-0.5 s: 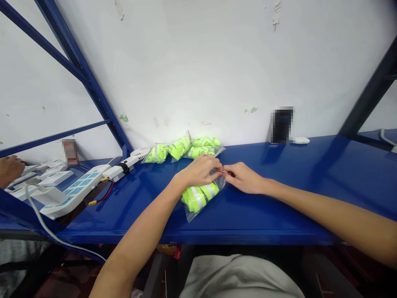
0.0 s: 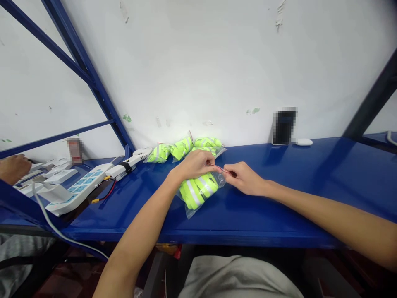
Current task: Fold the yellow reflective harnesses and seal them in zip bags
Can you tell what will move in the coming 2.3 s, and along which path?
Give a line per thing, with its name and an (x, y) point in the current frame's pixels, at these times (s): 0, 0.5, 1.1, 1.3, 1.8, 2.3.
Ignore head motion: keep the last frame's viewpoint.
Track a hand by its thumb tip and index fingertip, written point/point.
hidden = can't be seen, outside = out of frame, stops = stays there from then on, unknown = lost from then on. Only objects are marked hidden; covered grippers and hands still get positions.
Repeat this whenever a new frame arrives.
clear zip bag with folded yellow reflective harness: (200, 188) (199, 185) (196, 193) (200, 195) (204, 194) (207, 196)
left hand: (222, 172)/(209, 169) (216, 174)/(198, 167) (218, 169)/(200, 169) (220, 164)/(202, 171) (215, 157)/(210, 165) (225, 179)/(232, 179)
right hand: (223, 176)/(235, 180) (224, 183)/(237, 189) (218, 186)/(229, 188) (220, 176)/(227, 184) (224, 181)/(229, 186) (228, 182)/(238, 187)

